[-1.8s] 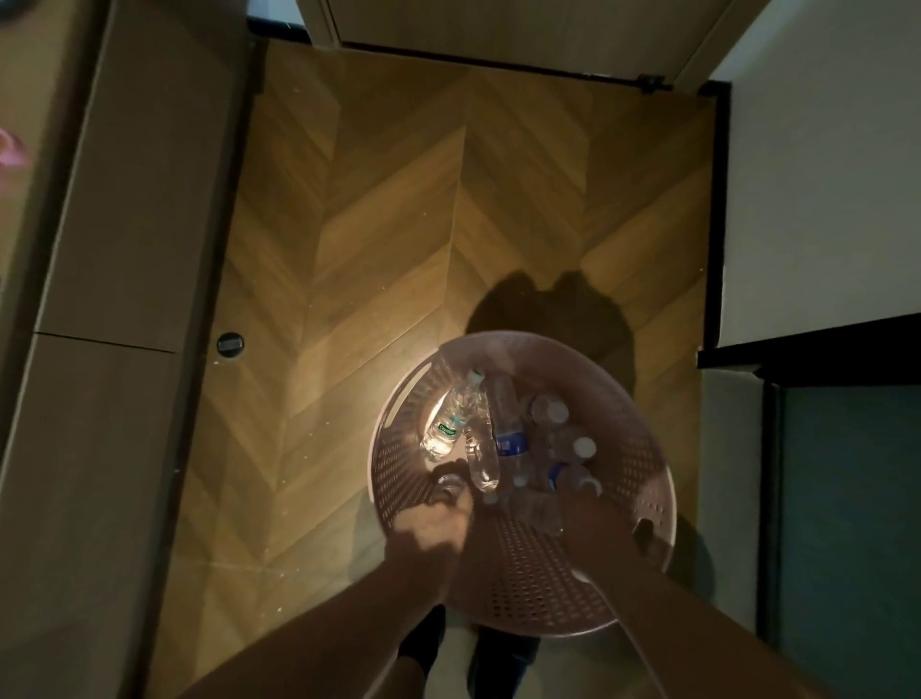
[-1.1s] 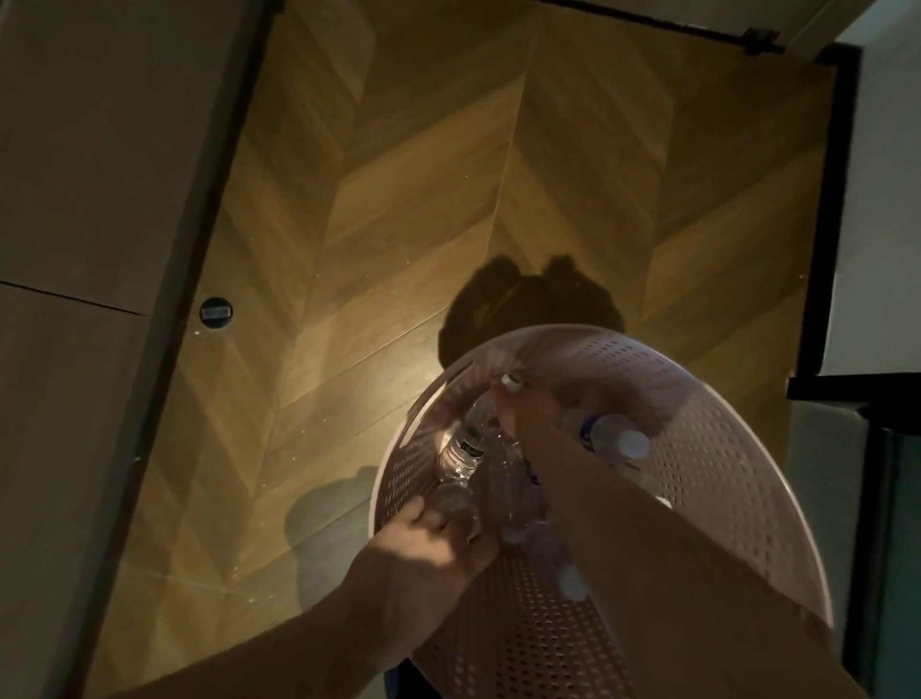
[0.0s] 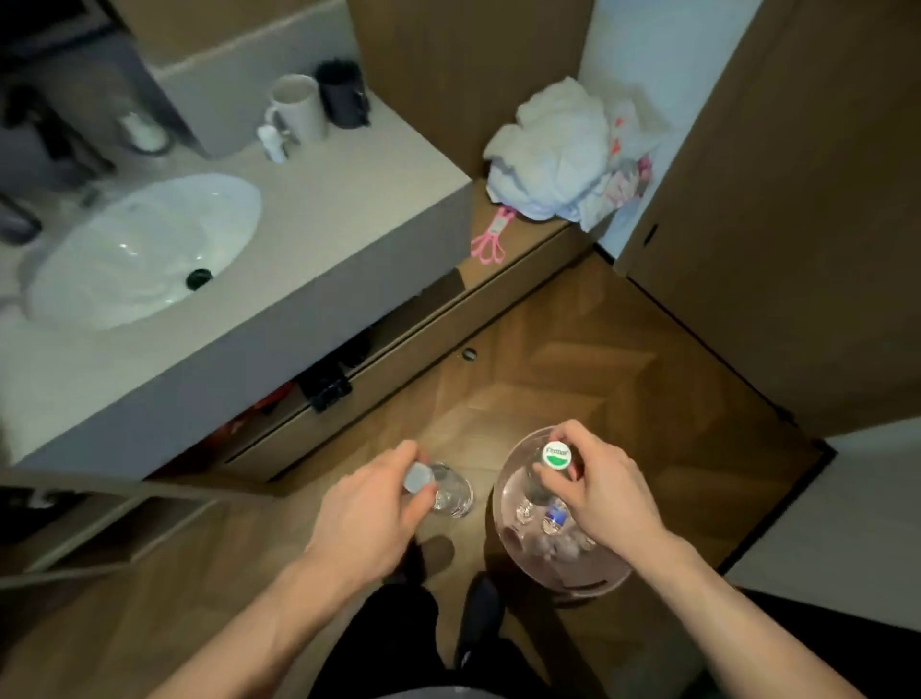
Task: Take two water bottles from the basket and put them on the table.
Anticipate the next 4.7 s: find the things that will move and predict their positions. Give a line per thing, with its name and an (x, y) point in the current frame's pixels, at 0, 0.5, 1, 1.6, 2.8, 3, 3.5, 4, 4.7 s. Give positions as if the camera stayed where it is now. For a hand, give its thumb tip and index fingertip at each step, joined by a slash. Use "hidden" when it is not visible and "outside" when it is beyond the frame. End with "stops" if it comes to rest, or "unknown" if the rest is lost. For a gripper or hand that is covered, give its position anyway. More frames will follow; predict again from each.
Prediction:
clear ribbed water bottle with white cap: (443, 489) outside outside hidden hidden hidden hidden hidden hidden
water bottle with green label and green-and-white cap: (543, 477) (79, 639) outside outside hidden hidden hidden hidden hidden
left hand: (438, 479)/(424, 471) outside outside unknown
right hand: (537, 473)/(548, 453) (29, 632)/(61, 575) outside unknown

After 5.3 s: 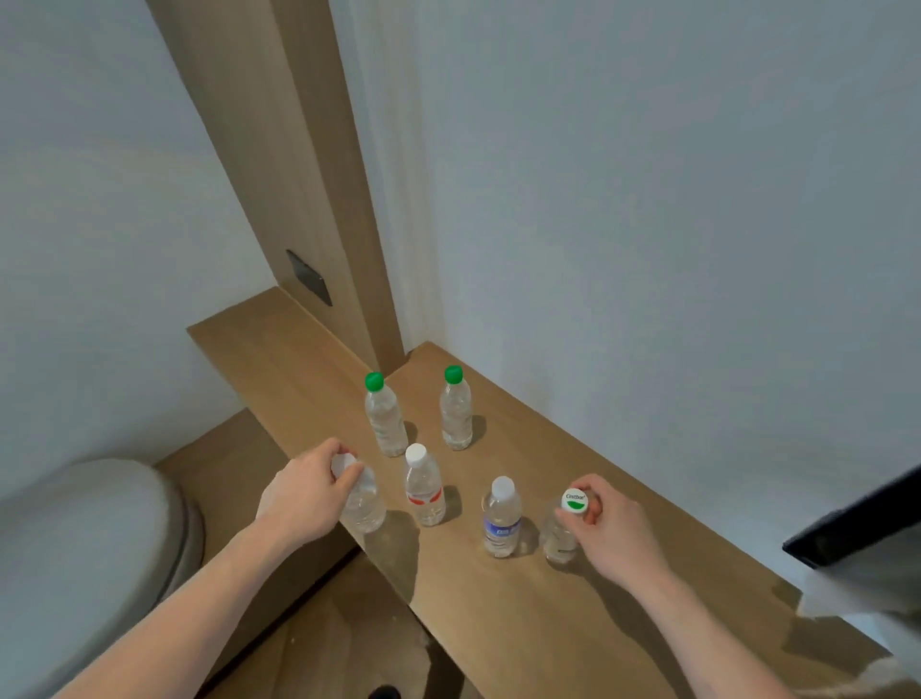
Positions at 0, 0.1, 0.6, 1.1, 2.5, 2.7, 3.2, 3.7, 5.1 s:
clear ribbed water bottle with white cap: (358, 494) (365, 485) (375, 456) (364, 440) hidden hidden hidden hidden hidden
water bottle with green label and green-and-white cap: (564, 530) (565, 529) (551, 526) (536, 520) hidden hidden hidden hidden hidden
left hand: (360, 456)/(351, 457) (367, 446)/(361, 446) (381, 433)/(384, 427) (376, 413)/(394, 394) unknown
right hand: (556, 509)/(569, 505) (557, 506)/(570, 505) (561, 517)/(570, 514) (536, 545)/(586, 516) unknown

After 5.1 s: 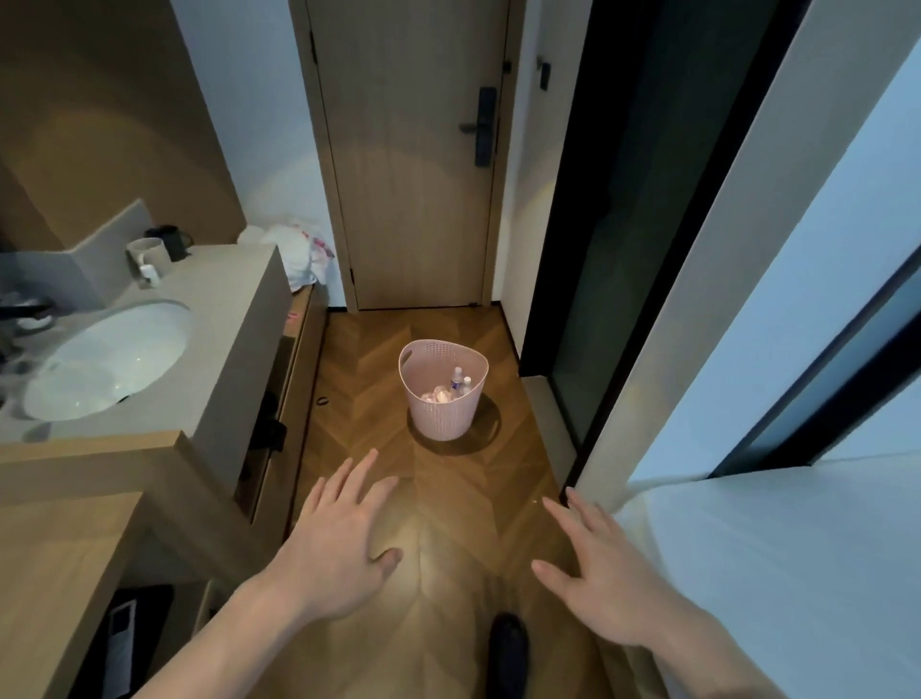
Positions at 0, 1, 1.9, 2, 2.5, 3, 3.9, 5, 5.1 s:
clear ribbed water bottle with white cap: hidden hidden (446, 374) (446, 374) (441, 371) (437, 368) (375, 281) (320, 666) outside
water bottle with blue label: hidden hidden (455, 366) (455, 366) (456, 364) (457, 363) (393, 272) (247, 566) (187, 645)
left hand: (408, 537)/(402, 463) (437, 318)/(428, 305) unknown
right hand: (528, 552)/(543, 488) (486, 312)/(485, 300) unknown

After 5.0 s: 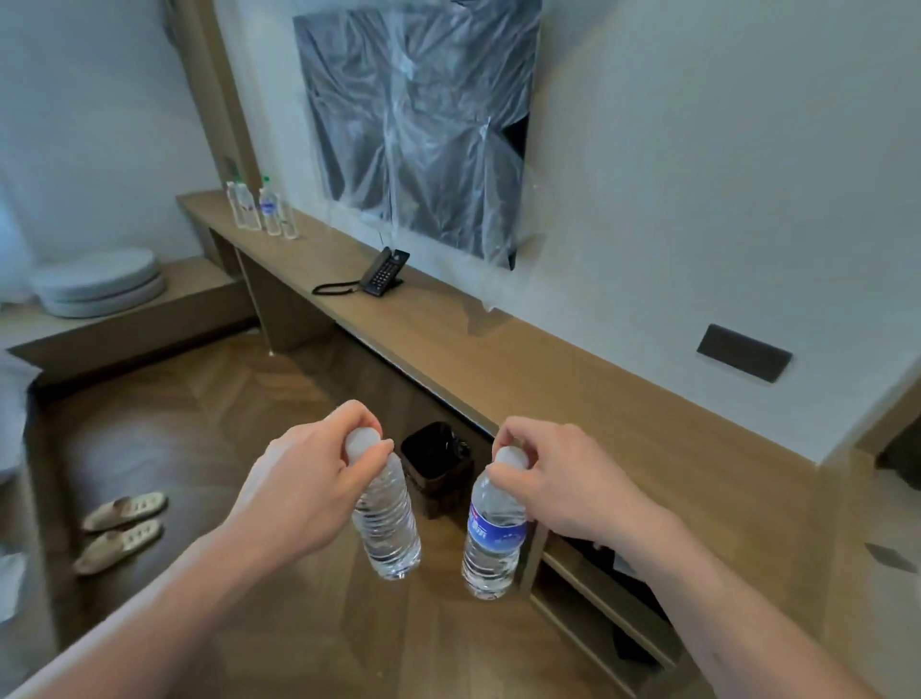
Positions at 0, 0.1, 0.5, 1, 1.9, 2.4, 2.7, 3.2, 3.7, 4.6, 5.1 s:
clear ribbed water bottle with white cap: (383, 512) (374, 460) (319, 359) (231, 300) (184, 246) (163, 218) (161, 200) (174, 186) (215, 190) (247, 191) (242, 183)
water bottle with blue label: (495, 529) (475, 479) (397, 357) (302, 298) (227, 251) (209, 214) (205, 205) (214, 191) (246, 197) (264, 205) (264, 205)
left hand: (389, 436)/(370, 441) (373, 397)/(356, 403) (305, 302)/(296, 309) (224, 256)/(215, 262) (180, 218)/(171, 221) (159, 188)/(150, 191) (156, 177)/(150, 180) (175, 168)/(171, 169) (218, 181)/(215, 182) (253, 195)/(254, 193) (247, 186)/(252, 188)
right hand: (490, 464)/(500, 466) (462, 425)/(473, 425) (385, 324)/(397, 321) (293, 269)/(304, 268) (223, 232)/(232, 234) (206, 199)/(211, 198) (203, 192)/(207, 191) (216, 181)/(216, 179) (244, 192)/(244, 189) (261, 199)/(265, 199) (255, 193)/(270, 191)

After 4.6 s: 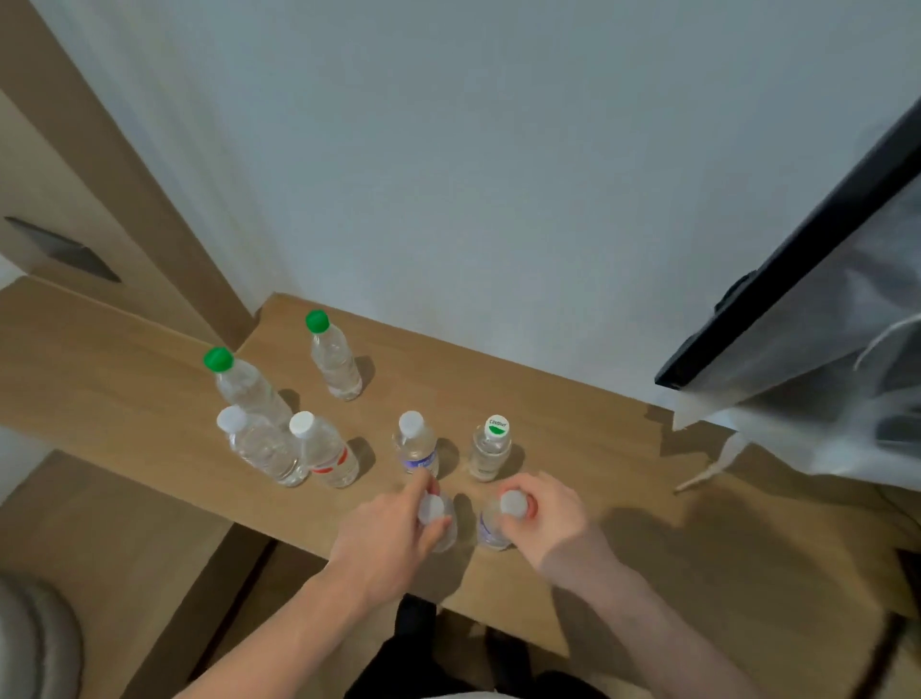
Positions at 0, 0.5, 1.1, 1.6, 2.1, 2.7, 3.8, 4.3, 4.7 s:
clear ribbed water bottle with white cap: (437, 522) (429, 523) outside hidden hidden hidden hidden hidden hidden
left hand: (452, 510)/(437, 495) (443, 517)/(438, 490) outside unknown
right hand: (495, 515)/(493, 497) (514, 545)/(538, 489) outside unknown

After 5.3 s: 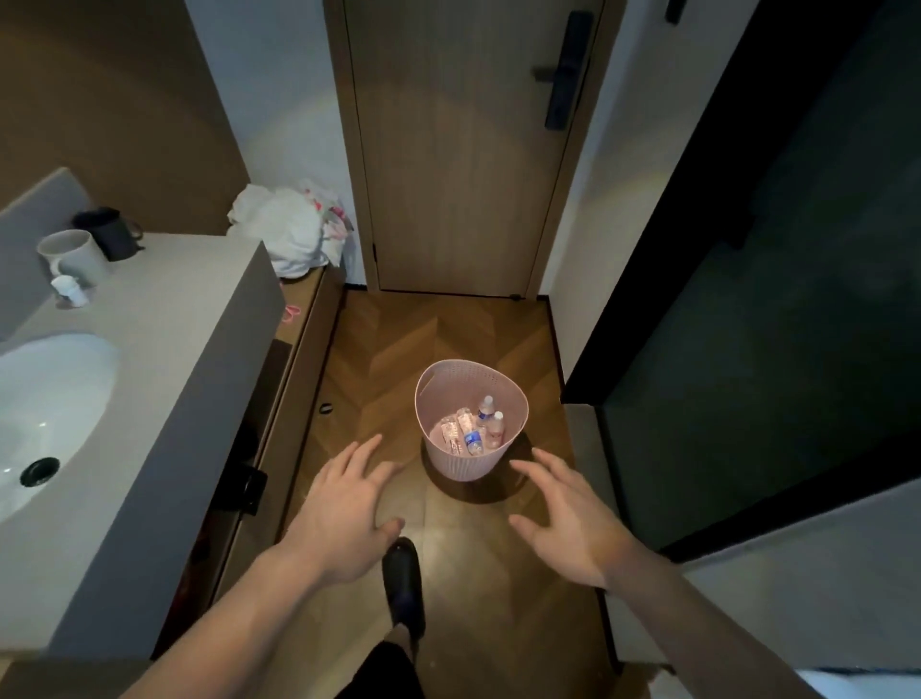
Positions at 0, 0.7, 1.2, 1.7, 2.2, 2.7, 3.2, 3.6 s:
water bottle with blue label: (485, 412) (485, 412) (485, 412) (485, 412) (484, 406) (457, 354) (399, 305) (364, 365)
water bottle with bright white cap: (495, 429) (495, 429) (495, 429) (495, 429) (492, 417) (489, 345) (455, 300) (403, 318)
left hand: (412, 514)/(408, 453) (474, 357)/(473, 334) (484, 344)/(476, 332) (482, 404)/(484, 385) (482, 400)/(477, 392) (458, 342)/(449, 338) (409, 287)/(397, 290) (354, 333)/(346, 345)
right hand: (507, 511)/(511, 453) (521, 356)/(521, 338) (513, 339)/(508, 341) (492, 395)/(495, 392) (494, 411)/(494, 401) (479, 336)/(484, 329) (454, 299)/(453, 289) (394, 318)/(388, 310)

